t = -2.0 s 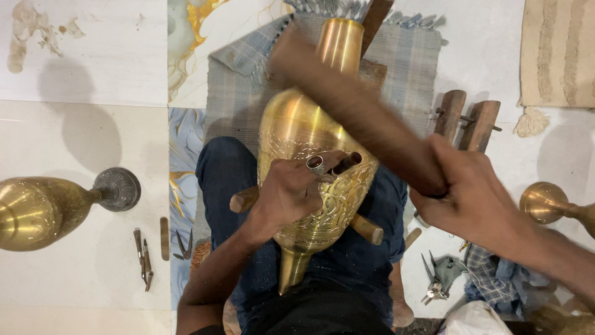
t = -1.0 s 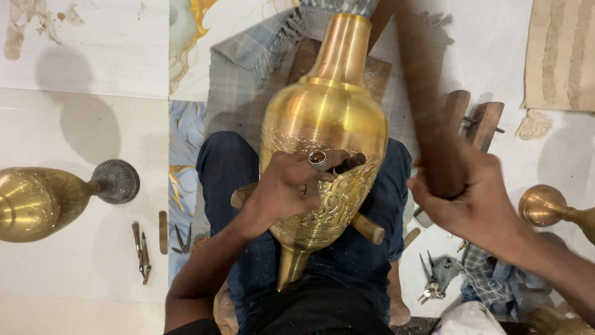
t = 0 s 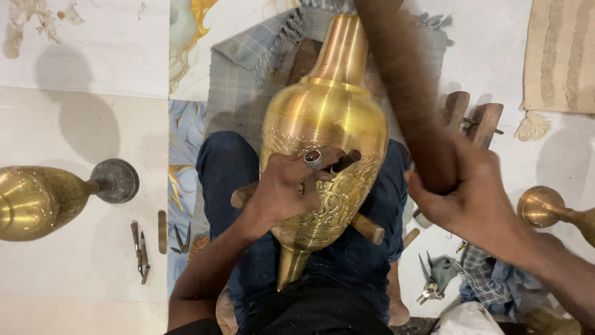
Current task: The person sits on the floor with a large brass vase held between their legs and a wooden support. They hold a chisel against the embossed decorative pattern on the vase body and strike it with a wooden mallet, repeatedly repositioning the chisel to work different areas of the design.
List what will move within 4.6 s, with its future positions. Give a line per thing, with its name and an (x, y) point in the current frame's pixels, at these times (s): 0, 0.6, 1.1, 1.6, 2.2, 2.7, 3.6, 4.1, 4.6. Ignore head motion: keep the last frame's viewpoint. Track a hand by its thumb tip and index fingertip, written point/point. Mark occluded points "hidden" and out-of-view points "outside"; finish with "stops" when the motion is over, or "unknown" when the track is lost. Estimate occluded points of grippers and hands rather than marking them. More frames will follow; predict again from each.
wooden mallet stick: (409, 93) (361, 104) (345, 136) (423, 100) (468, 113) (424, 125) (463, 138) (476, 148) (456, 160)
small dark chisel: (345, 162) (347, 162) (341, 164) (321, 134) (371, 161) (376, 162) (385, 172) (388, 177) (387, 180)
left hand: (315, 187)/(336, 154) (317, 187)/(337, 154) (319, 177)/(328, 165) (329, 157)/(337, 138) (331, 185)/(349, 169) (337, 176)/(374, 151) (338, 178)/(348, 175) (341, 178)/(352, 173) (340, 179)/(353, 172)
right hand: (428, 196)/(430, 178) (417, 189)/(432, 169) (425, 190)/(432, 167) (397, 195)/(410, 184) (435, 191)/(447, 181) (436, 194)/(443, 174) (432, 209)/(449, 203) (425, 211)/(458, 232) (430, 213)/(446, 207)

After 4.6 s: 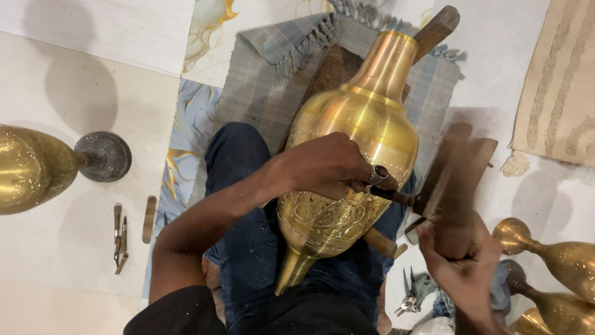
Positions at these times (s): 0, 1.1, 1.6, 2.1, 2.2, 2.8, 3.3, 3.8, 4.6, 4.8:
wooden mallet stick: (457, 186) (457, 246) (436, 198) (512, 274) (414, 213) (412, 226) (456, 245) (415, 211) (466, 134) (466, 143)
small dark chisel: (391, 195) (386, 201) (380, 202) (380, 205) (374, 202) (370, 206) (379, 144) (355, 150) (352, 162) (354, 164)
left hand: (346, 188)/(359, 183) (347, 191)/(355, 182) (342, 189)/(351, 180) (340, 189)/(352, 182) (339, 187)/(351, 181) (341, 184)/(343, 177) (371, 164)/(394, 151) (332, 159)/(358, 140) (319, 159)/(351, 152) (315, 169)/(355, 149)
right hand: (426, 233)/(441, 229) (412, 244)/(430, 245) (404, 252)/(420, 246) (408, 250)/(414, 256) (397, 258)/(411, 257) (397, 265)/(415, 261) (395, 264)/(409, 263) (361, 260)/(373, 258) (417, 205)/(434, 193) (418, 198)/(439, 187)

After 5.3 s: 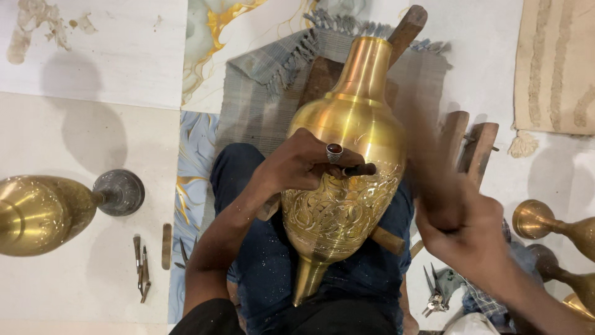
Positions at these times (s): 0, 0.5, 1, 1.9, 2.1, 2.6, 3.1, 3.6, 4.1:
wooden mallet stick: (430, 149) (410, 160) (422, 96) (405, 170) (393, 152) (367, 155) (383, 136) (389, 158) (443, 131)
small dark chisel: (358, 170) (355, 162) (353, 160) (357, 168) (358, 171) (351, 175) (358, 171) (365, 173) (383, 165)
left hand: (323, 167)/(353, 157) (324, 160)/(356, 146) (319, 163)/(351, 150) (328, 175)/(359, 161) (327, 191)/(356, 158) (325, 180)/(355, 160) (327, 184)/(356, 163) (338, 188)/(371, 157) (345, 182)/(378, 158)
right hand: (426, 213)/(438, 192) (396, 229)/(409, 216) (417, 184)/(428, 170) (391, 230)/(403, 216) (402, 217)/(414, 199) (430, 213)/(436, 189) (428, 210)/(430, 190) (442, 210)/(448, 194) (439, 203)/(452, 188)

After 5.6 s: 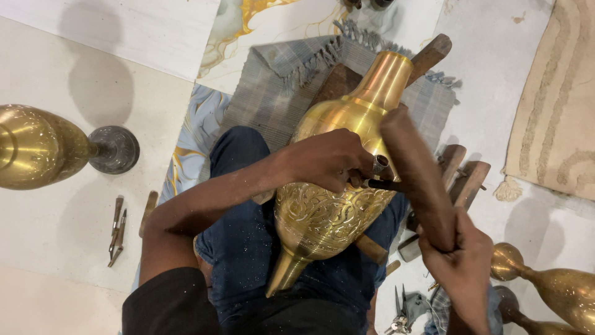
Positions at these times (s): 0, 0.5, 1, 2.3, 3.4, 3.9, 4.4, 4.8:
wooden mallet stick: (418, 179) (444, 199) (473, 199) (420, 188) (422, 184) (512, 194) (518, 214) (418, 181)
left hand: (347, 184)/(367, 177) (348, 187)/(364, 179) (350, 186)/(360, 178) (346, 187)/(361, 177) (344, 180)/(371, 175) (341, 180)/(384, 176) (343, 182)/(372, 175) (344, 180)/(367, 173)

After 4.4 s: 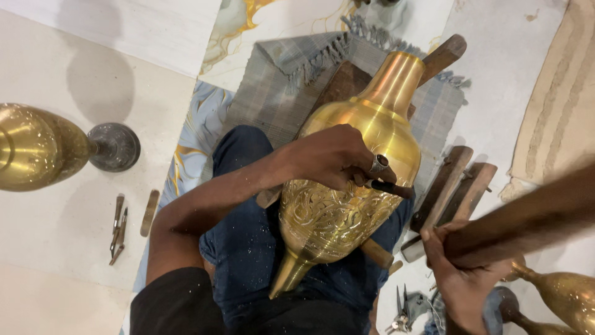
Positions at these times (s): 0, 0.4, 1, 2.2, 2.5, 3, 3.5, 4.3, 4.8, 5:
wooden mallet stick: (525, 219) (423, 183) (475, 192) (530, 218) (537, 205) (481, 166) (381, 164) (391, 132) (404, 156) (480, 200)
small dark chisel: (389, 188) (384, 184) (385, 179) (393, 181) (391, 183) (381, 178) (358, 173) (361, 162) (324, 143) (254, 112)
left hand: (347, 184)/(378, 177) (349, 181)/(372, 175) (345, 175)/(364, 170) (352, 181)/(361, 173) (352, 182)/(367, 171) (338, 174)/(351, 164) (324, 169)/(368, 161) (326, 159)/(360, 155) (330, 141)/(348, 134) (275, 125)/(274, 108)
right hand: (428, 234)/(440, 237) (423, 232)/(435, 224) (427, 233)/(441, 231) (429, 220)/(446, 215) (435, 229)/(451, 223) (424, 223)/(435, 218) (420, 224)/(435, 210) (415, 206)/(429, 193) (416, 219)/(429, 205) (410, 224)/(421, 223)

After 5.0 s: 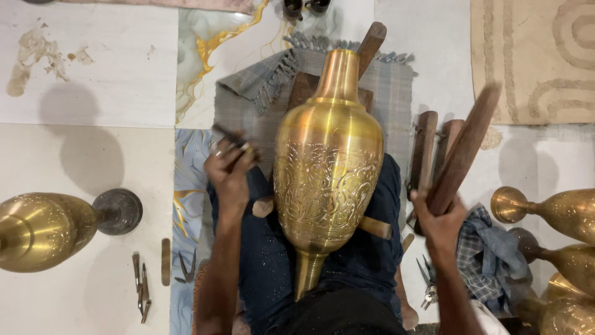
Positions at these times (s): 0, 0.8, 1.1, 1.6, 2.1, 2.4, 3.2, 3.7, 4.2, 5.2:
wooden mallet stick: (462, 154) (383, 171) (375, 140) (343, 137) (357, 112) (390, 108) (373, 144) (433, 134) (437, 157) (455, 136)
small dark chisel: (235, 141) (328, 150) (331, 158) (328, 164) (330, 164) (332, 163) (351, 163) (368, 159) (376, 159) (383, 164)
left hand: (256, 147)/(251, 132) (308, 162)/(326, 148) (304, 172)/(328, 147) (300, 180)/(325, 154) (297, 184)/(321, 159) (301, 181)/(328, 156) (323, 181)/(336, 159) (331, 180)/(339, 163) (338, 175)/(346, 165) (345, 169)/(359, 162)
right hand: (410, 197)/(419, 193) (378, 213)/(389, 201) (392, 190)/(399, 173) (399, 184)/(406, 172) (399, 181)/(405, 170) (397, 176)/(408, 167) (416, 186)/(419, 167) (420, 184)/(426, 176) (422, 191)/(434, 183) (425, 192)/(437, 183)

